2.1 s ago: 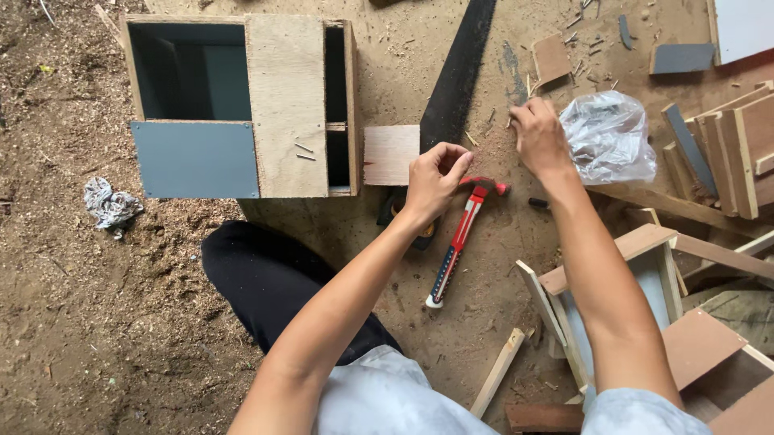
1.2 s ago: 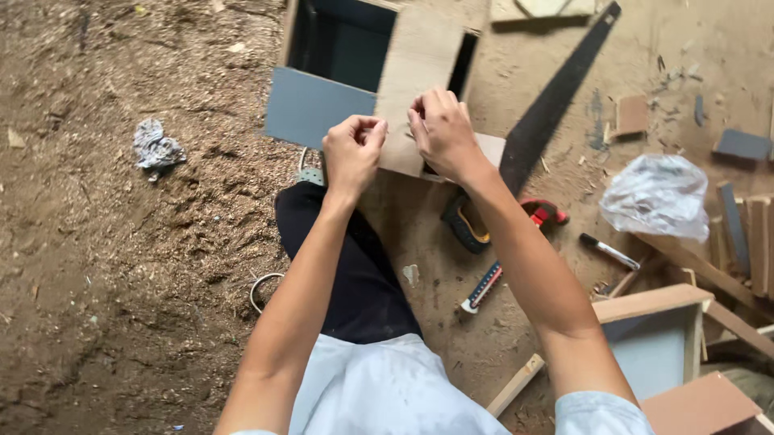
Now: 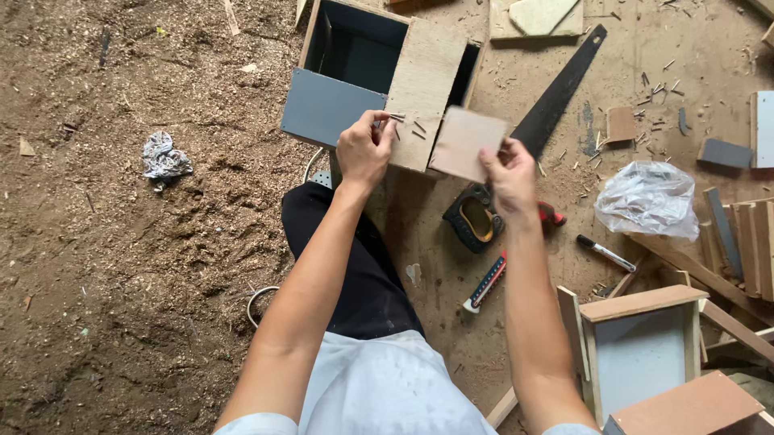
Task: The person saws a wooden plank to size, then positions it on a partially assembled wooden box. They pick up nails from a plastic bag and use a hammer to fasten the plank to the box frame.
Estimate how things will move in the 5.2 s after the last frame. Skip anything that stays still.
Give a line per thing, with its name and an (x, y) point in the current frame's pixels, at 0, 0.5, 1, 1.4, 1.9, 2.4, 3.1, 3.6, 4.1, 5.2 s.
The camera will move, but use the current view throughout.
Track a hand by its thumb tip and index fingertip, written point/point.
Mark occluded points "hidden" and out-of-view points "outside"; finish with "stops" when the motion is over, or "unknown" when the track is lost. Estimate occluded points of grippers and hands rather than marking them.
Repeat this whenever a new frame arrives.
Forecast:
small nail: (420, 126) (420, 126) (420, 126) (420, 126) (420, 126) (420, 126) (420, 126) (420, 126) (423, 125) (459, 155)
left hand: (394, 123)/(387, 119) (406, 131)/(391, 118) (399, 129)/(391, 122) (398, 127)/(392, 123) (398, 130)/(393, 125) (432, 169)/(395, 123) (431, 167)/(395, 123) (430, 165)/(396, 121) (430, 168)/(391, 114) (434, 163)/(449, 149)
right hand: (487, 152)/(493, 140) (479, 155)/(486, 139) (482, 180)/(478, 162) (490, 158)/(492, 148) (481, 156)/(481, 145) (476, 156)/(478, 144) (439, 166)/(450, 143) (437, 164)/(447, 141) (428, 132)/(433, 130) (466, 161)/(461, 153)

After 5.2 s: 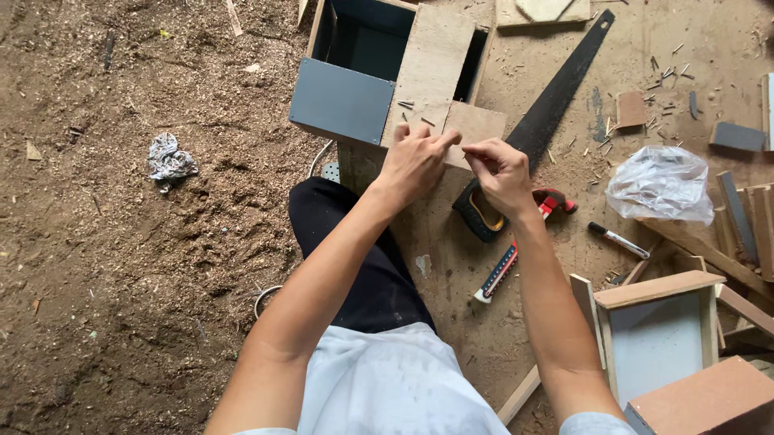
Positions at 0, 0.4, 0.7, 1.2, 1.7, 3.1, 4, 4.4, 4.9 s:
red claw hammer: (513, 250) (513, 250) (513, 250) (513, 250) (513, 250) (624, 214) (587, 188) (584, 186) (528, 187)
left hand: (437, 159)/(451, 144) (426, 154)/(443, 138) (440, 157)/(449, 145) (450, 158)/(454, 150) (454, 156)/(453, 151) (453, 150)/(451, 149) stops
right hand: (469, 155)/(463, 147) (459, 150)/(463, 141) (466, 152)/(467, 148) (464, 160)/(462, 150) (463, 158)/(461, 148) (545, 198)/(537, 187) (504, 189)/(496, 185) (501, 191)/(495, 181) (486, 195)/(483, 187)

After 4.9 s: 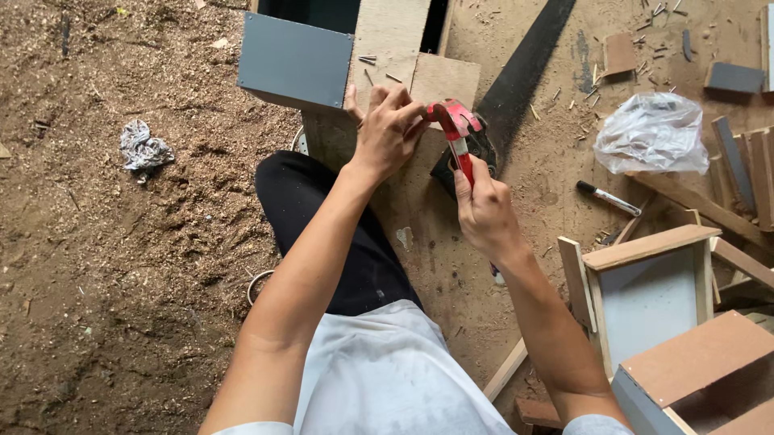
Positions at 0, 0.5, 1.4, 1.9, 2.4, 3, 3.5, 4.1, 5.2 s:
red claw hammer: (466, 167) (468, 167) (466, 122) (457, 107) (453, 105) (472, 158) (465, 168) stops
right hand: (458, 171)/(456, 162) (459, 173)/(457, 167) (439, 136)/(455, 125) (436, 118)/(449, 104) (430, 120)/(446, 101) (463, 161)/(464, 163) (460, 171)/(462, 181) stops

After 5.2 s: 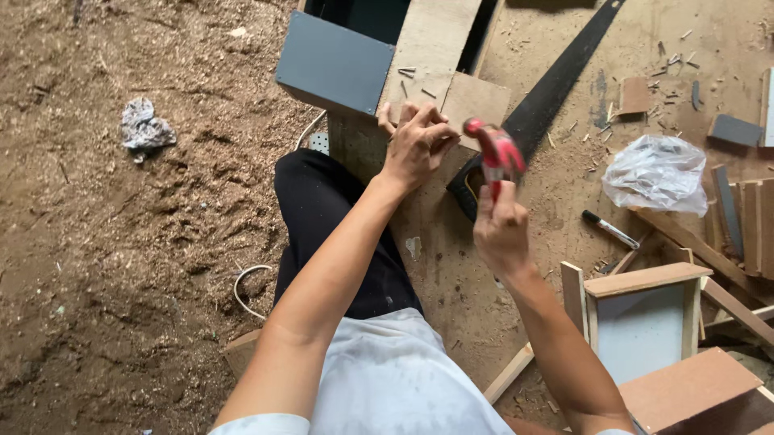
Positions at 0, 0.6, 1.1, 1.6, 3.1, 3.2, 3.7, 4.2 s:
red claw hammer: (495, 185) (489, 180) (510, 153) (507, 146) (495, 130) (503, 133) (524, 135) (526, 139)
right hand: (485, 187)/(483, 199) (485, 186)/(487, 197) (481, 143)/(497, 146) (467, 137)/(498, 141) (462, 140)/(472, 134) (470, 140)/(479, 135) (488, 130)/(502, 143) (489, 132)/(505, 144)

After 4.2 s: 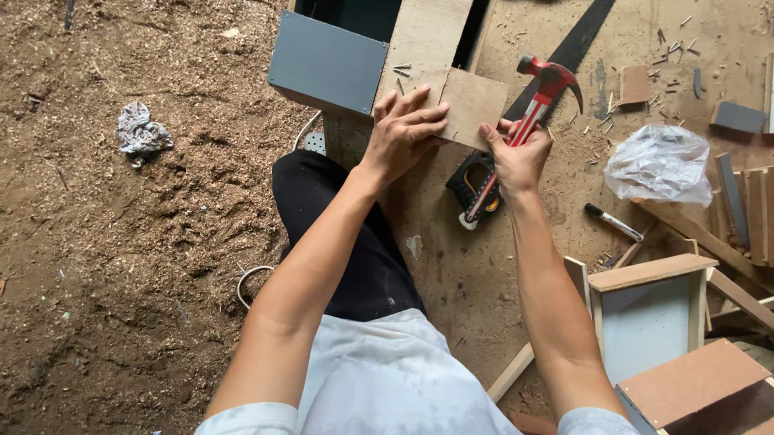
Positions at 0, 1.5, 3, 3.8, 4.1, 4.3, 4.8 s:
red claw hammer: (521, 132) (502, 158) (483, 110) (507, 167) (511, 162) (505, 163) (494, 160)
right hand: (484, 125)/(500, 137) (489, 160)/(495, 179) (456, 128)/(465, 113) (489, 170)/(498, 175) (494, 165)/(498, 176) (489, 164)/(498, 169) (487, 159)/(494, 174)

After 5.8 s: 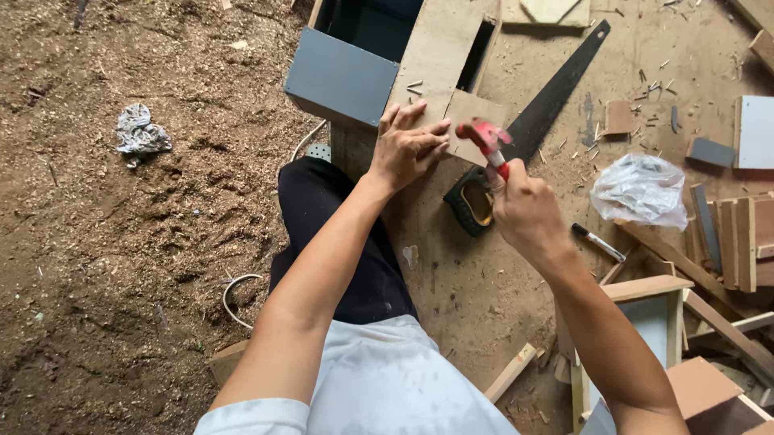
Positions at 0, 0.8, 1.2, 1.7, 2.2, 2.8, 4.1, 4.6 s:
red claw hammer: (502, 169) (494, 171) (513, 161) (533, 182) (528, 205) (506, 153) (471, 241) (512, 223)
small square plywood piece: (473, 128) (471, 130) (473, 132) (503, 140) (505, 163) (429, 159) (448, 161) (439, 187)
hand saw: (533, 126) (533, 126) (533, 126) (533, 126) (533, 126) (533, 126) (527, 135) (570, 115)
left hand: (445, 150)/(444, 143) (444, 149)/(443, 143) (443, 153)/(443, 144) (479, 170)/(478, 163) (481, 195)/(481, 184) (409, 146)/(399, 144) (425, 152)/(418, 147) (427, 178)/(410, 178)
right hand: (490, 173)/(504, 185) (489, 175)/(497, 186) (480, 157)/(498, 160) (497, 168)/(517, 177) (497, 186)/(515, 195) (478, 140)/(493, 144) (453, 228)/(463, 233) (498, 210)/(500, 215)

